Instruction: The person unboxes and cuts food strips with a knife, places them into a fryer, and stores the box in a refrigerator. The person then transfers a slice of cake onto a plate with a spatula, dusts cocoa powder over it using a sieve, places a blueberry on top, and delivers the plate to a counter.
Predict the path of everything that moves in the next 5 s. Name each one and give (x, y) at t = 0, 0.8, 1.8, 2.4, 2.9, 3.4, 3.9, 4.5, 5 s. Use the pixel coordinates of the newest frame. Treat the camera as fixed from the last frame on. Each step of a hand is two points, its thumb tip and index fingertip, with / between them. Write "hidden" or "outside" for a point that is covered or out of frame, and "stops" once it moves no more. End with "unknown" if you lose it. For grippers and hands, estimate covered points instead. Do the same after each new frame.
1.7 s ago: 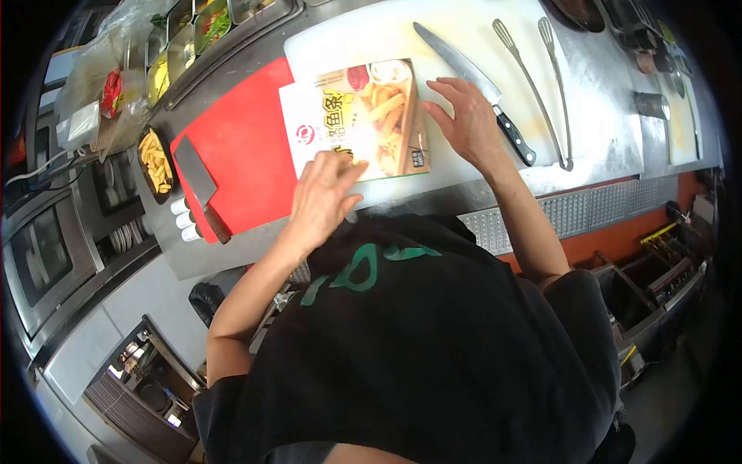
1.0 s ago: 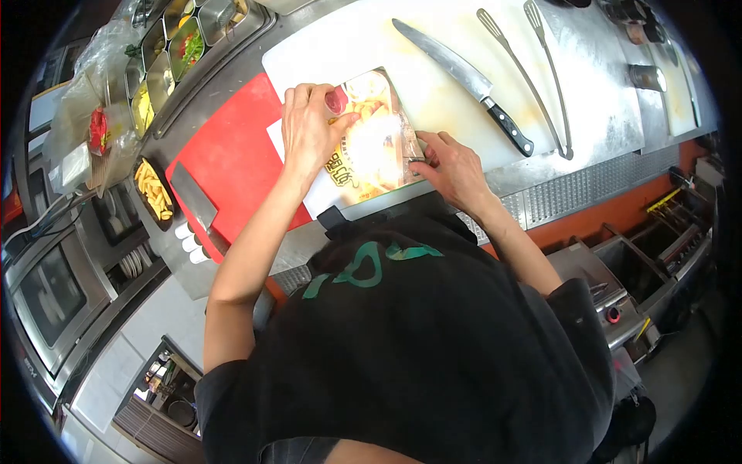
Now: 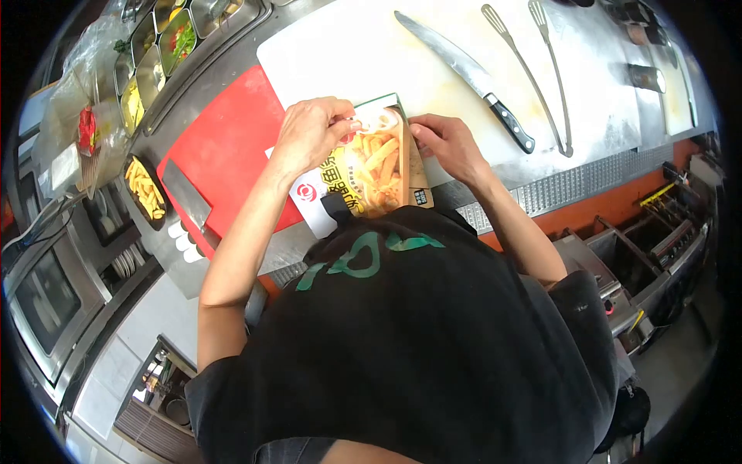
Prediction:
printed cardboard fish strip box: (357, 165) (319, 170) (303, 210) stops
large slab of frozen breaded strips: hidden (346, 134) (345, 161) (351, 153) (355, 157) (345, 154) (343, 158) (340, 167) (341, 176)
left hand: (357, 125)/(343, 119) (155, 204)/(185, 201) (306, 133)/(297, 122) (318, 111)/(321, 100) (331, 99)/(330, 99) (304, 91)/(308, 84) (319, 143)/(303, 118) (320, 160)/(301, 124) (326, 165)/(306, 134)
right hand: (416, 124)/(409, 124) (403, 108)/(402, 91) (349, 101)/(371, 93) (361, 100)/(377, 95) (361, 100)/(377, 94) (358, 101)/(376, 88) (357, 112)/(355, 96) (352, 131)/(345, 105) (350, 156)/(352, 131)

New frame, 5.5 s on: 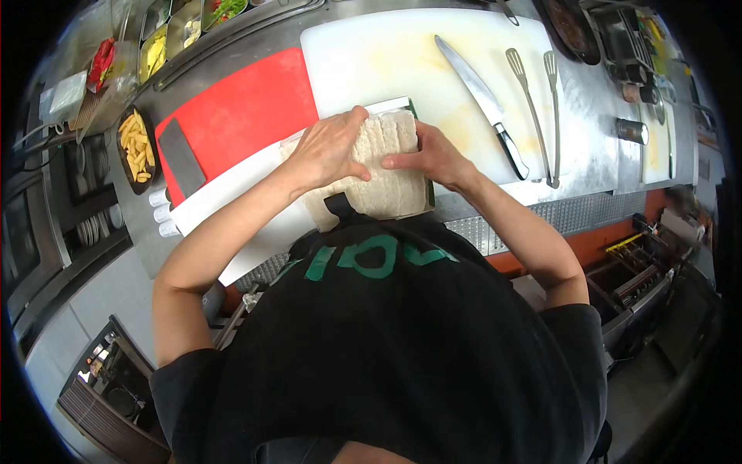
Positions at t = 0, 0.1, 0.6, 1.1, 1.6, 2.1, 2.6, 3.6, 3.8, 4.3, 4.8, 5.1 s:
large slab of frozen breaded strips: (362, 166) (358, 164) (359, 167) (353, 166) (355, 169) (364, 167) (360, 176) (353, 177) (352, 180) (345, 179) stops
small block of breaded strips: hidden hidden hidden hidden hidden hidden (418, 177) (420, 81) stops
small block of breaded strips: hidden hidden hidden hidden hidden hidden hidden (384, 146) (385, 149) (412, 100) (456, 105) (456, 105)
left hand: (363, 173)/(359, 125) (361, 173)/(358, 122) (361, 175)/(354, 124) (341, 146)/(339, 117) (327, 170)/(322, 146) (336, 172)/(323, 148) (341, 178)/(323, 151) (338, 179)/(321, 150) (338, 180)/(320, 155) (331, 174)/(315, 148) (321, 174)/(303, 152) (318, 178)/(297, 158)
right hand: (385, 160)/(381, 132) (380, 160)/(383, 138) (372, 158)/(388, 145) (379, 154)/(386, 135) (383, 157)/(389, 131) (395, 157)/(391, 122) (396, 177)/(395, 144) (379, 170)/(369, 143) (382, 180)/(379, 149) (392, 101)/(411, 89) (406, 169)/(406, 143) (399, 187)/(400, 163)

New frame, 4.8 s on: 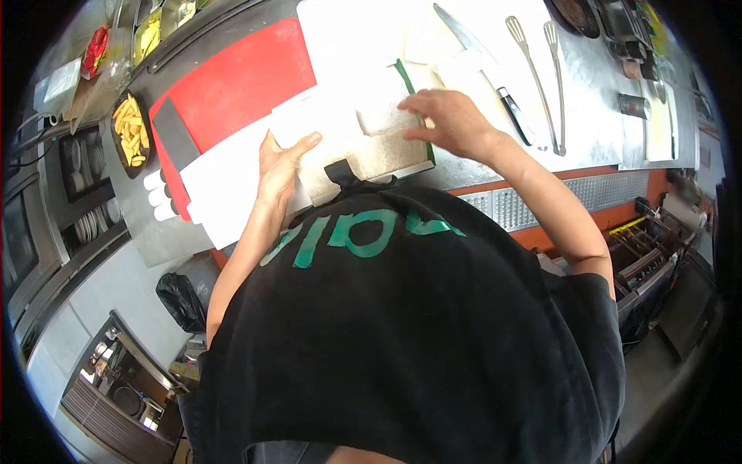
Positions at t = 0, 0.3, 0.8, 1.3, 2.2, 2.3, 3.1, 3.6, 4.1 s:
left hand: (320, 136)/(301, 117) (317, 140)/(295, 122) (301, 143)/(281, 132) (297, 144)/(279, 132) (337, 134)/(320, 104) (338, 136)/(322, 112) (333, 137)/(323, 112) (293, 135)/(282, 110) (407, 161)/(377, 118)
right hand: (410, 127)/(409, 101) (403, 148)/(404, 124) (385, 134)/(393, 119) (383, 141)/(392, 120) (345, 144)/(344, 110) (344, 145)/(343, 109) (349, 142)/(352, 107) (389, 136)/(404, 135) (381, 135)/(396, 139)

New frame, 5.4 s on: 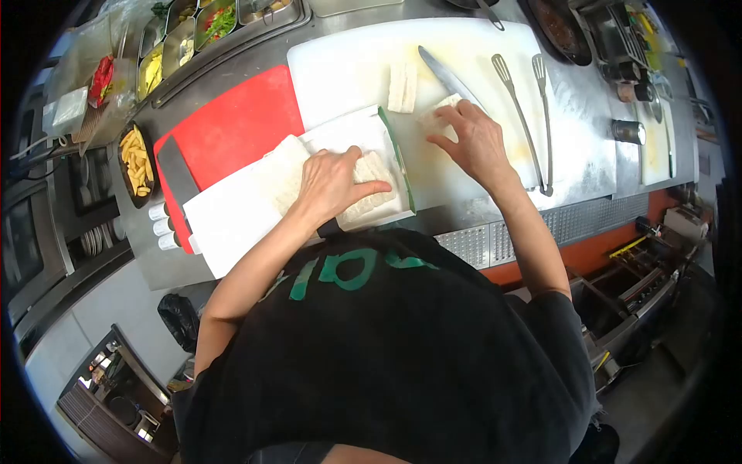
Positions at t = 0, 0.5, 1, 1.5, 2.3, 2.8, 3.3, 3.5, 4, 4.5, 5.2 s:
printed cardboard fish strip box: (299, 186) (271, 185) (258, 196) stops
large slab of frozen breaded strips: (327, 183) (286, 177) (291, 170) (405, 158) (414, 148) (406, 164) (402, 159) (401, 160) (405, 163) stops
black-handled chef's knife: (461, 90) (461, 90) (474, 111) (519, 138) (486, 155) (471, 155) (466, 145) (466, 144) (469, 148) (467, 146) (465, 154)
small block of breaded strips: (441, 114) (382, 86) (376, 83) stops
left hand: (388, 191)/(356, 159) (337, 162)/(302, 138) (368, 165)/(323, 134) (485, 168)/(444, 143) (461, 160)/(460, 125) (459, 169)/(452, 132) (446, 183)/(443, 126) (444, 184)/(445, 128) unknown
right hand: (433, 139)/(441, 118) (382, 114)/(379, 84) (486, 146)/(495, 116) (523, 166)/(524, 168) (497, 189)/(503, 189) (486, 197)/(490, 192) (490, 183)/(491, 178) (491, 181)/(492, 176) (493, 185)/(493, 180) (491, 182)/(493, 179) (486, 188)/(487, 183)

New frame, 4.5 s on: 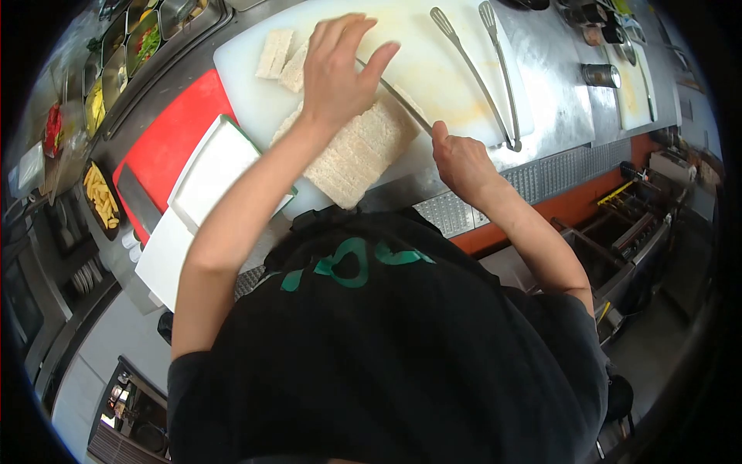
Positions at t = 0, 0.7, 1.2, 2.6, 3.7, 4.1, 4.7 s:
large slab of frozen breaded strips: (348, 145) (348, 145) (348, 145) (345, 147) (332, 140) stops
black-handled chef's knife: (413, 111) (412, 118) (404, 115) (409, 132) (394, 135) stops
left hand: (396, 55)/(371, 25) (417, 54)/(411, 32) (400, 49)/(399, 32) (387, 169)/(380, 116) (416, 66)/(405, 32) (407, 57)/(405, 38) (404, 66)/(409, 42)
right hand: (445, 145)/(446, 142) (442, 153)/(442, 147) (428, 143)/(442, 143) (434, 168)/(443, 165) (407, 167)/(420, 166) (409, 165)/(424, 166) (405, 169)/(412, 168)

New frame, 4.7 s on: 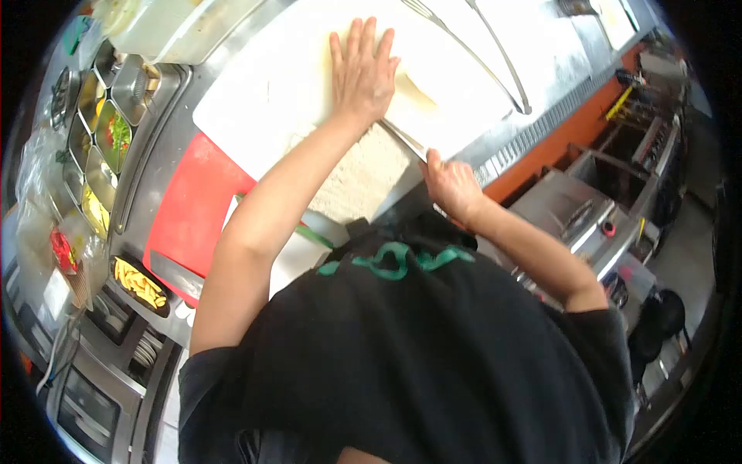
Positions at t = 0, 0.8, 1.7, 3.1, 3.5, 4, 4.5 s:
large slab of frozen breaded strips: (351, 172) (341, 189) (289, 296) (262, 263) stops
black-handled chef's knife: (406, 139) (424, 48) (424, 48) (439, 41) (431, 36) (402, 96) (392, 121)
small block of breaded strips: (285, 100) (285, 100) (285, 100) (300, 110) (330, 126) (379, 123) (377, 130)
single breaded strip: hidden (406, 130) (391, 88) stops
left hand: (396, 67)/(391, 39) (325, 228)/(319, 220) (270, 325)/(277, 303) (303, 105)/(242, 88) (341, 157)/(312, 103) (363, 141)/(351, 128) (353, 137)/(338, 131)
right hand: (430, 169)/(436, 165) (398, 136)/(415, 126) (302, 281)/(311, 265) (470, 81)/(477, 63) (468, 61)/(454, 32) (441, 119)/(448, 117) (426, 150)/(432, 146)

